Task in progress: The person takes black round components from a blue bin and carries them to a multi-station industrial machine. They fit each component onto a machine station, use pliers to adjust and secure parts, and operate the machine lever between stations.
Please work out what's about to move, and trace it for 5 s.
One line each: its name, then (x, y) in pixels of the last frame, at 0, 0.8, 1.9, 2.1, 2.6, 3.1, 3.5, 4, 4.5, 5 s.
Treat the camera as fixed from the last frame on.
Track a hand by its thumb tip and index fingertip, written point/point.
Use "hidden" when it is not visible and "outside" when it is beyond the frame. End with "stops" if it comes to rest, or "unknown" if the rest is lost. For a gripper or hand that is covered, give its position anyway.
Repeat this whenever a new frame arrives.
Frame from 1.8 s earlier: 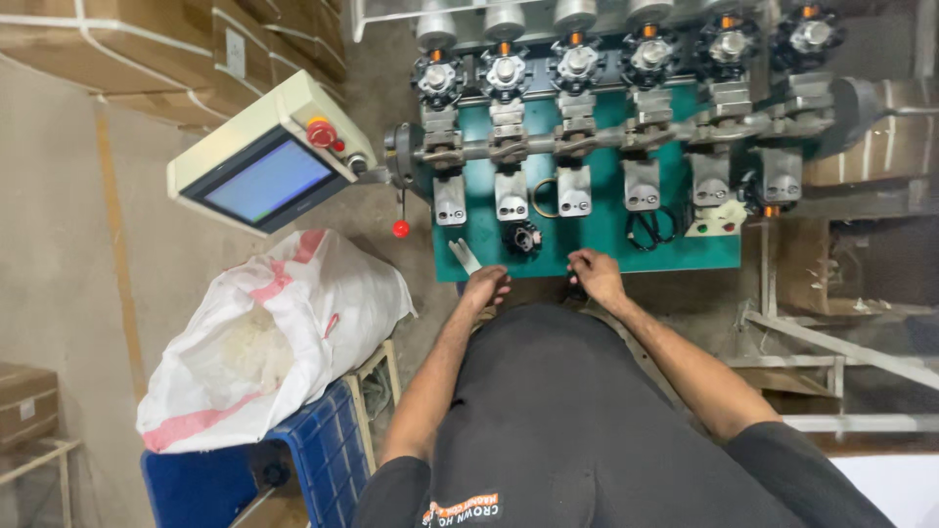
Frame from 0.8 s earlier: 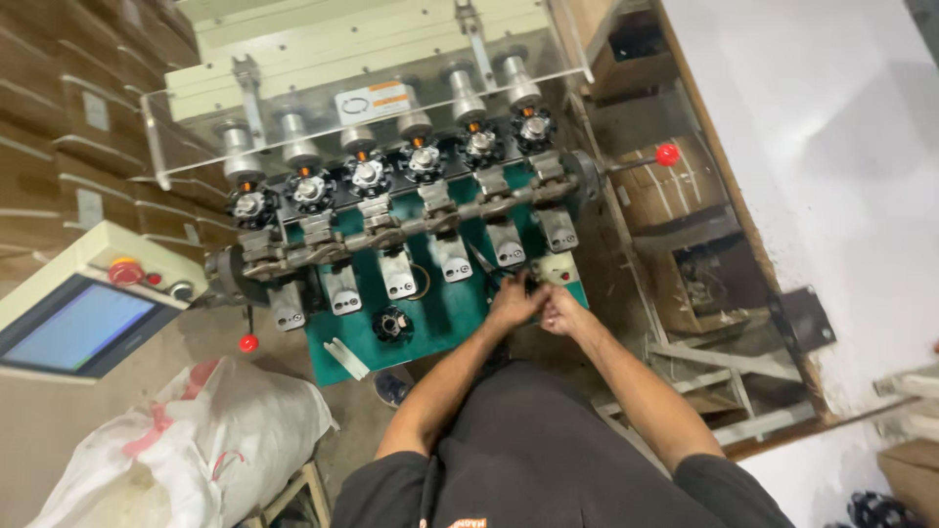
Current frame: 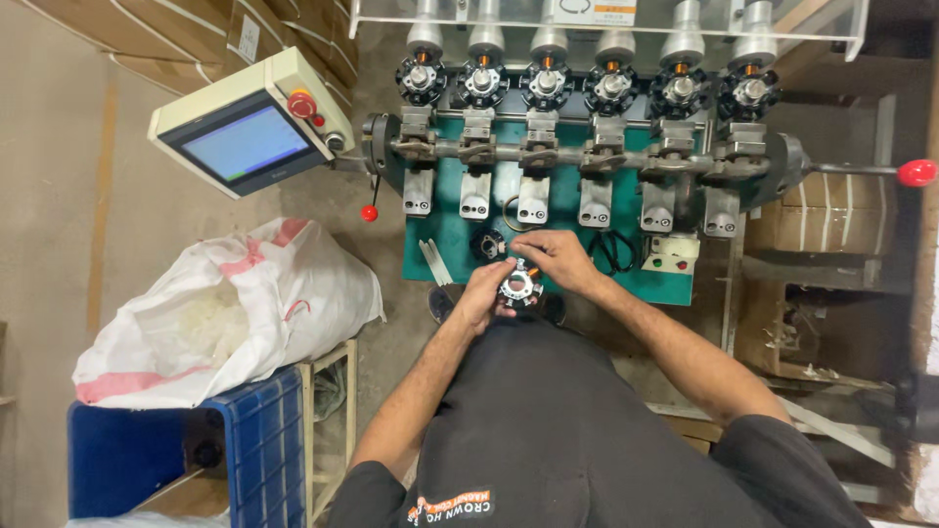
black round stator with copper coil: (490, 246) (490, 246) (490, 246) (490, 246) (490, 246) (490, 246) (490, 254) (562, 309) outside outside
black round stator with copper coil: (518, 285) (484, 263) (423, 301) (423, 283) (473, 252) (487, 302) (489, 245) (571, 297) outside outside
strip of white tape: (439, 260) (439, 260) (433, 275) (452, 276) (494, 235) hidden hidden hidden hidden hidden
left hand: (509, 257)/(523, 266) (466, 240)/(485, 246) (430, 309)/(416, 284) (441, 285)/(426, 264) (482, 265)/(481, 231) (497, 298)/(505, 283) (498, 235)/(486, 222) (546, 299)/(552, 298) (579, 300)/(580, 302) (549, 299)/(547, 301)
right hand: (523, 254)/(520, 247) (500, 243)/(493, 235) (442, 269)/(444, 277) (464, 280)/(476, 287) (505, 253)/(509, 240) (501, 298)/(508, 291) (494, 242)/(501, 245) (576, 280)/(561, 288) outside outside

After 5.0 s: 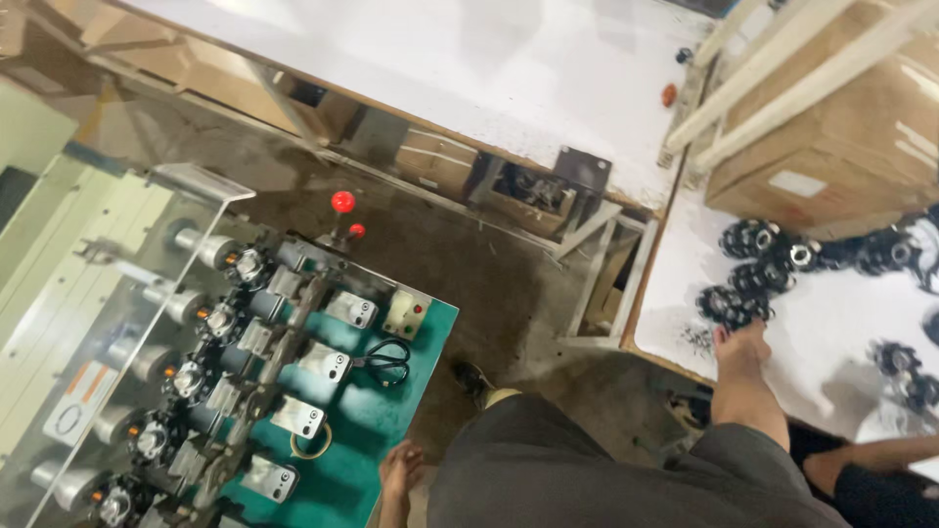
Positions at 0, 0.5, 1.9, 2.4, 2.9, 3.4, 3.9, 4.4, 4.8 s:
left hand: (405, 430)/(411, 427) outside outside outside outside outside outside outside outside
right hand: (766, 310)/(750, 323) (597, 263)/(617, 262) outside outside outside outside outside outside outside

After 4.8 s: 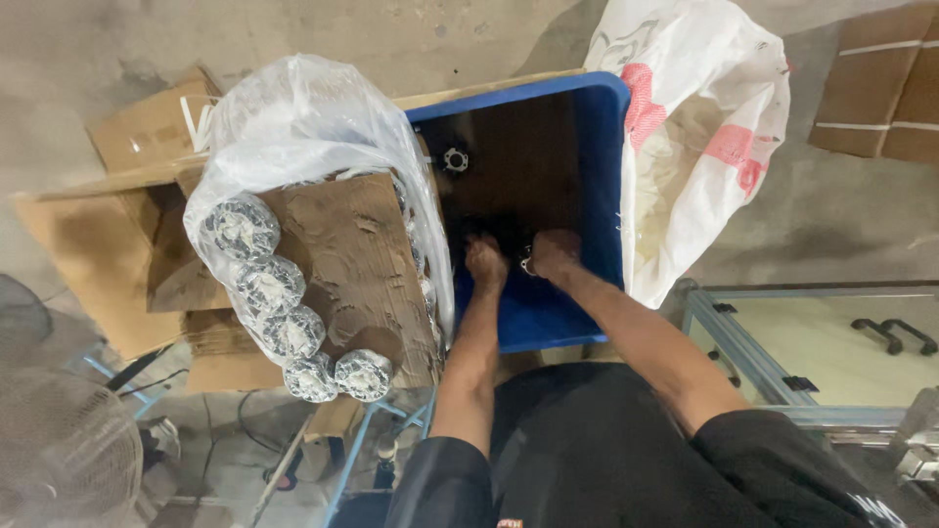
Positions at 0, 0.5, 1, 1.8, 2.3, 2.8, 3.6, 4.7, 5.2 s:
black round stator core: hidden (622, 361) (597, 492) outside outside outside outside stops
black round stator core: hidden hidden hidden (702, 399) (771, 519) outside stops
left hand: (497, 236)/(489, 223) (524, 233)/(527, 200) (526, 242)/(530, 227) (709, 385)/(720, 378) (761, 516)/(779, 498) outside outside outside outside
right hand: (529, 263)/(539, 257) (631, 360)/(622, 330) (595, 478)/(590, 491) outside outside outside outside outside outside

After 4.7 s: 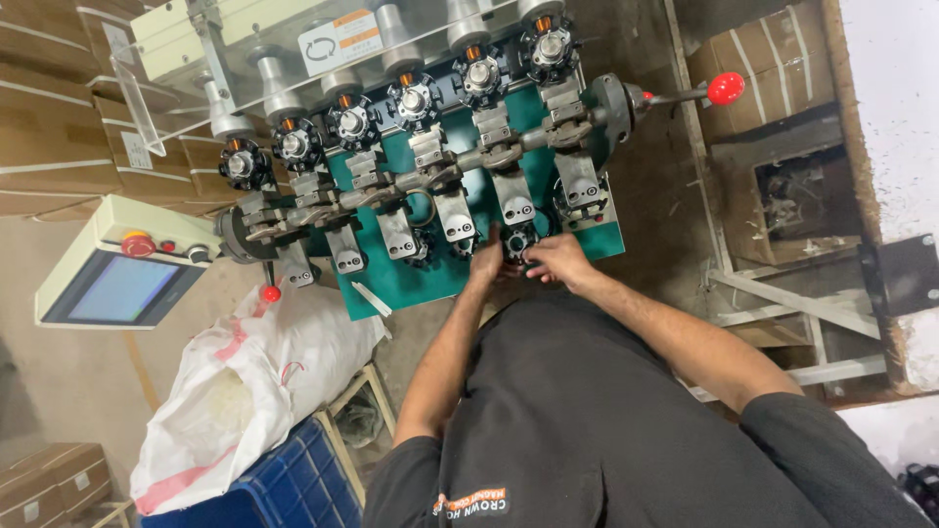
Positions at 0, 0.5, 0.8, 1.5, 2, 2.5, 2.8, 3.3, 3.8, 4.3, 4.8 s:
black round stator core: (519, 243) (517, 217) stops
black round stator core: (415, 249) (415, 249) (415, 249) (415, 249) (415, 249) (407, 252) (425, 267) (404, 249) stops
black round stator core: hidden hidden hidden hidden hidden hidden hidden hidden hidden (397, 280) (355, 260)
left hand: (492, 213)/(519, 241) (500, 180)/(547, 181) (496, 231)/(492, 203) (450, 231)/(459, 215) (452, 193)/(494, 191) (438, 247)/(415, 224) (402, 236)/(428, 232) (396, 214)/(435, 210) (443, 243)/(422, 213) (390, 258)/(421, 251) (359, 235)/(394, 224)
right hand: (526, 252)/(525, 255) (535, 228)/(531, 228) (548, 260)/(541, 256) (494, 248)/(490, 253) (491, 241)/(485, 238) (467, 277)/(466, 271) (445, 270)/(443, 273) (433, 258)/(433, 257) (500, 278)/(497, 281) (437, 277)/(433, 285) (400, 263)/(399, 264)

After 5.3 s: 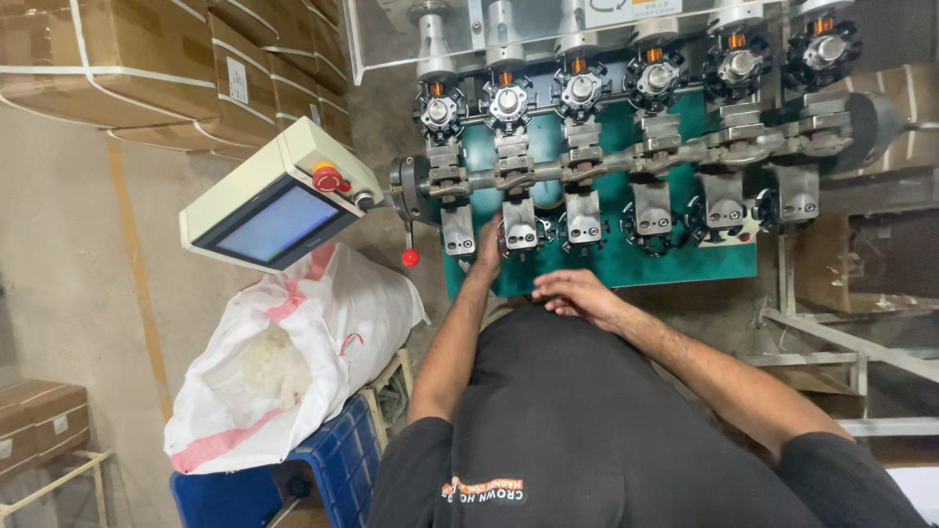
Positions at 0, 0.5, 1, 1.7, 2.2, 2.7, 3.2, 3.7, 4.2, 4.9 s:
black round stator core: hidden hidden (581, 268) (466, 245) (462, 255) stops
roll of masking tape: (546, 194) (546, 194) (546, 194) (546, 194) (556, 193) (530, 295) (547, 329) (535, 325) (546, 332) (532, 326)
left hand: (497, 207)/(510, 208) (573, 233)/(553, 186) (556, 228)/(569, 221) (456, 213)/(497, 213) (469, 246)/(484, 241) (521, 272)/(526, 273) (546, 259)/(540, 252) (542, 247)/(523, 241) (549, 260)/(533, 246) (538, 257)/(532, 251)
right hand: (549, 286)/(540, 282) (625, 275)/(616, 276) (583, 274)/(576, 280) (474, 258)/(471, 257) (528, 218)/(535, 196) (535, 314)/(533, 304) (544, 298)/(544, 300) (540, 290)/(540, 297) (549, 298)/(545, 298) (534, 294)/(530, 298)

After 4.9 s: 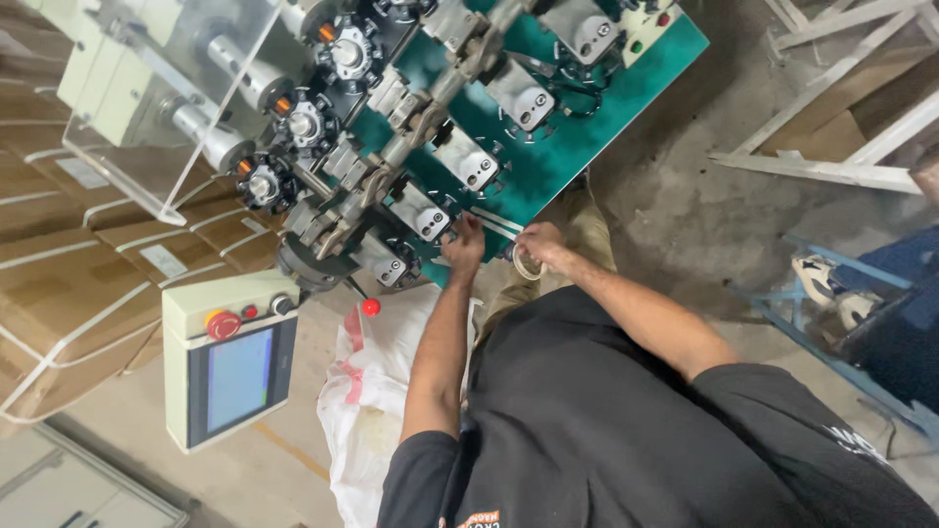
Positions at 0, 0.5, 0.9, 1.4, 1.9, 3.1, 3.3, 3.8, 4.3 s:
roll of masking tape: (528, 260) (532, 264) (529, 262) (526, 264) (538, 267) (516, 272) stops
left hand: (480, 200)/(470, 199) (488, 205)/(468, 209) (523, 250)/(518, 248) (471, 206)/(466, 211) (479, 211)/(458, 213) (517, 254)/(510, 254) (512, 254)/(509, 259) (464, 221)/(424, 218) (461, 224)/(440, 229)
right hand: (509, 231)/(509, 236) (513, 228)/(513, 233) (518, 249)/(506, 250) (505, 242)/(506, 246) (512, 233)/(510, 238) (512, 257)/(499, 254) (507, 264)/(498, 253) (491, 249)/(492, 253) (490, 245)/(494, 247)

